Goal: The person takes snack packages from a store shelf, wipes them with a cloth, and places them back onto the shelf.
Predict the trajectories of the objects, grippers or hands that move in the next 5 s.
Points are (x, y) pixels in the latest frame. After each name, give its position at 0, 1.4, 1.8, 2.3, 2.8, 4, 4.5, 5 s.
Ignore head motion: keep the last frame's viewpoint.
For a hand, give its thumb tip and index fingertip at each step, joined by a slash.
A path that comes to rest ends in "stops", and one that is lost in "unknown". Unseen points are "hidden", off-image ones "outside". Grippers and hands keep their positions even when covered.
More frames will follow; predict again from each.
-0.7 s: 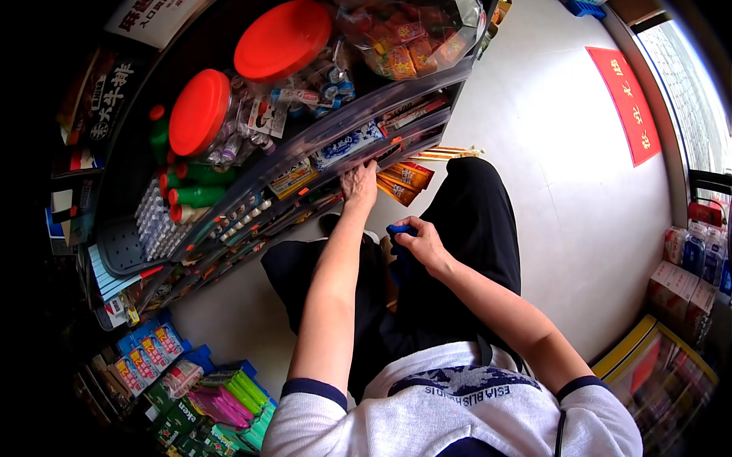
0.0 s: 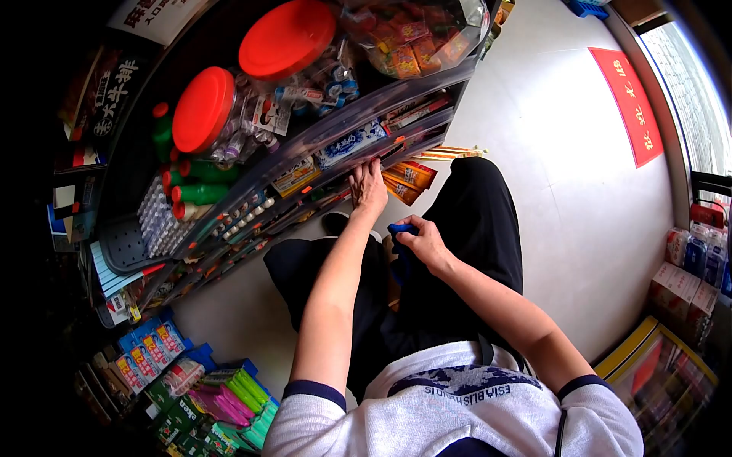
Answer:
blue cloth: (400, 235) (371, 177) (376, 163) (376, 173) (374, 266) (363, 300) (395, 273) (402, 274)
small wooden stool: (392, 280) (392, 280) (392, 280) (392, 280) (392, 280) hidden (383, 264) (390, 260)
left hand: (378, 179)/(377, 160) (369, 178)/(366, 176) (382, 165)/(363, 152) (380, 187)/(367, 170) (358, 264)/(368, 260) (350, 298)/(346, 286) (393, 285)/(390, 282) (400, 293)/(406, 298)
right hand: (397, 236)/(396, 229) (396, 230)/(394, 217) (393, 233)/(387, 233) (393, 236)/(387, 234) (371, 244)/(364, 252) (344, 286)/(340, 297) (381, 260)/(379, 263) (399, 278)/(393, 268)

